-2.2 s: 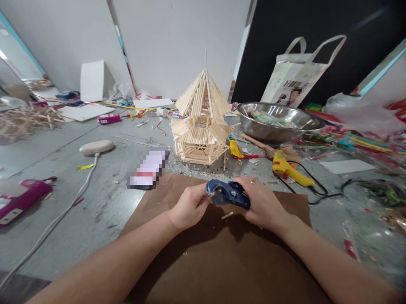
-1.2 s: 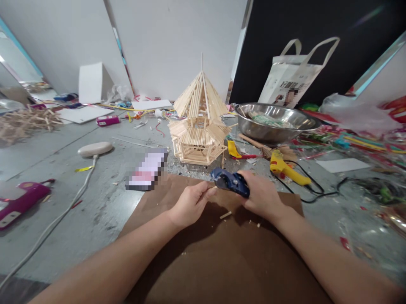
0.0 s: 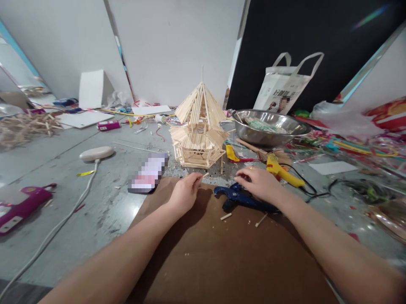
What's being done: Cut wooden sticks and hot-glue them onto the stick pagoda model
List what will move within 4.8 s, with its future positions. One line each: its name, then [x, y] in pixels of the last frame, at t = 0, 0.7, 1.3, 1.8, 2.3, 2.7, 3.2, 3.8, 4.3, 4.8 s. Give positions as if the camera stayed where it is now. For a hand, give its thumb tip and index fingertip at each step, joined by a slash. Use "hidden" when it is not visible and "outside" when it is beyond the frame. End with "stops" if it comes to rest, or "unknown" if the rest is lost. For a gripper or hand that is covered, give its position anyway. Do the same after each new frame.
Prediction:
blue pipe cutter: [240, 197] [240, 197] [240, 197] [240, 197] [240, 197] [240, 197] [240, 197] [237, 196] [240, 196] [256, 165]
long wooden stick: [222, 165] [227, 163] [249, 174] [245, 185] [205, 181] [208, 182] [209, 177] [208, 173] [215, 159] [208, 161]
short wooden stick piece: [204, 176] [206, 178] [211, 184] [212, 190] [203, 181] [206, 181] [209, 186] [207, 184] stops
left hand: [200, 180]/[203, 179] [206, 184]/[208, 187] [207, 188]/[212, 187] [210, 193]/[214, 192] [210, 182]/[208, 185] [214, 186]/[212, 188] [220, 191]/[215, 191] [218, 190]/[215, 189] [213, 191]/[212, 194] [215, 189]/[212, 190]
right hand: [236, 178]/[236, 177] [231, 170]/[234, 173] [288, 189]/[296, 197] [273, 181]/[276, 180] [210, 214]/[211, 185] [212, 219]/[211, 186] [213, 216]/[213, 188] [226, 202]/[226, 184] [260, 201]/[257, 199] [256, 176]/[262, 179]

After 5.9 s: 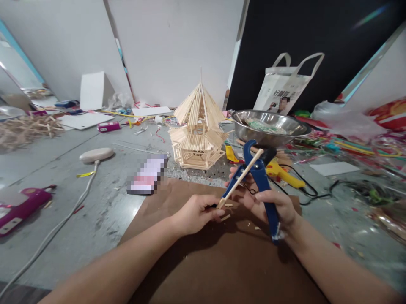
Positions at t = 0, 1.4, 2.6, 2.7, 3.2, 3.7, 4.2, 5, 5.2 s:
blue pipe cutter: [260, 179] [229, 192] [228, 191] [228, 191] [230, 187] [217, 172] [242, 209] stops
long wooden stick: [240, 179] [240, 172] [239, 170] [238, 169] [229, 163] [211, 136] [229, 182] stops
left hand: [224, 213]/[224, 216] [203, 195]/[212, 189] [206, 195]/[209, 197] [206, 195]/[208, 196] [210, 191]/[212, 186] [199, 185]/[200, 191] [213, 201]/[211, 204] stops
right hand: [255, 194]/[243, 184] [235, 203]/[229, 185] [234, 203]/[229, 189] [235, 202]/[229, 189] [238, 197]/[233, 191] [238, 182]/[226, 171] [243, 217]/[243, 222] [238, 216]/[241, 222] [237, 216]/[241, 221]

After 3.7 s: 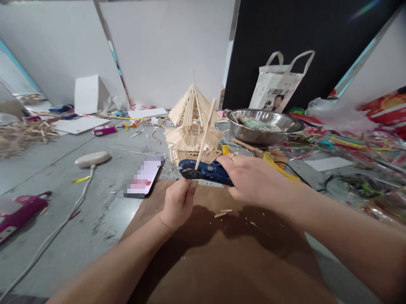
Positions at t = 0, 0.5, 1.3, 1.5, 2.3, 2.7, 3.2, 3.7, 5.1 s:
blue pipe cutter: [211, 172] [238, 207] [238, 207] [238, 208] [238, 208] [239, 208] [250, 193] [235, 191] [243, 197]
long wooden stick: [205, 137] [226, 181] [225, 180] [225, 180] [224, 180] [231, 172] stops
short wooden stick piece: hidden hidden hidden hidden hidden hidden [195, 180] [193, 174] [187, 128]
short wooden stick piece: hidden hidden hidden hidden hidden [212, 193] [197, 180] [196, 174] [199, 113]
left hand: [194, 185]/[196, 192] [209, 201]/[208, 204] [207, 203]/[206, 205] [207, 202]/[206, 205] [207, 204]/[206, 205] [206, 201]/[205, 204] [200, 182]/[201, 186] [198, 178]/[200, 179] [197, 121]/[199, 130]
right hand: [233, 181]/[221, 171] [239, 216]/[240, 220] [234, 215]/[237, 220] [234, 215]/[237, 220] [233, 215]/[237, 218] [230, 212]/[236, 217] [235, 199]/[243, 199] [233, 198]/[238, 180] [202, 105]/[205, 110]

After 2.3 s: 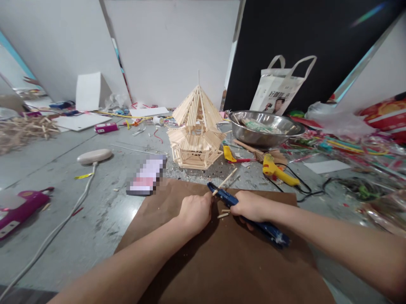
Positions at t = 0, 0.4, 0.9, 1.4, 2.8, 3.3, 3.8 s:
blue pipe cutter: [240, 208] [240, 207] [251, 193] [237, 191] [245, 198] stops
long wooden stick: [226, 180] [232, 173] stops
short wooden stick piece: hidden hidden [198, 179] [196, 173] [193, 128] stops
short wooden stick piece: hidden [214, 193] [200, 179] [200, 173] [205, 113] [204, 114] [201, 114]
left hand: [209, 203]/[208, 204] [209, 200]/[207, 203] [203, 182]/[203, 185] [201, 178]/[203, 178] [203, 121]/[203, 130] [201, 119]/[199, 130] [200, 117]/[197, 130]
right hand: [235, 214]/[238, 217] [232, 212]/[238, 216] [237, 199]/[244, 199] [235, 198]/[239, 180] [208, 106]/[210, 111] [206, 111]/[208, 115] [205, 115]/[198, 106]

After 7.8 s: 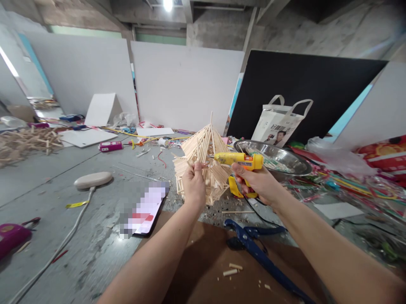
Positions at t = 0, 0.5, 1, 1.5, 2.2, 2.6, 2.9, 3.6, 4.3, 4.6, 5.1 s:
yellow hot glue gun: [243, 161] [242, 161] [242, 160] [241, 155] [244, 150] [243, 147] [244, 145] [244, 146] [242, 148] [244, 147] [243, 153]
right hand: [231, 166]/[239, 176] [229, 168]/[240, 179] [229, 167]/[240, 178] [229, 158]/[238, 169] [234, 150]/[237, 164] [234, 149]/[237, 162] [233, 147]/[238, 160] [235, 146]/[235, 159] [230, 150]/[238, 163] [234, 147]/[237, 162] [232, 154]/[238, 168]

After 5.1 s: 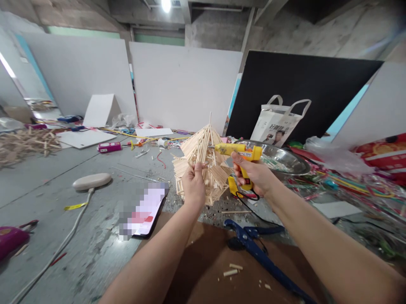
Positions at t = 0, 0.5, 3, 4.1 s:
yellow hot glue gun: [242, 153] [241, 160] [284, 204] hidden
left hand: [199, 162]/[204, 166] [202, 164]/[207, 169] [208, 160]/[207, 168] [210, 162]/[207, 169]
right hand: [232, 154]/[237, 168] [232, 161]/[238, 176] [258, 167]/[258, 165] [208, 144]/[218, 135]

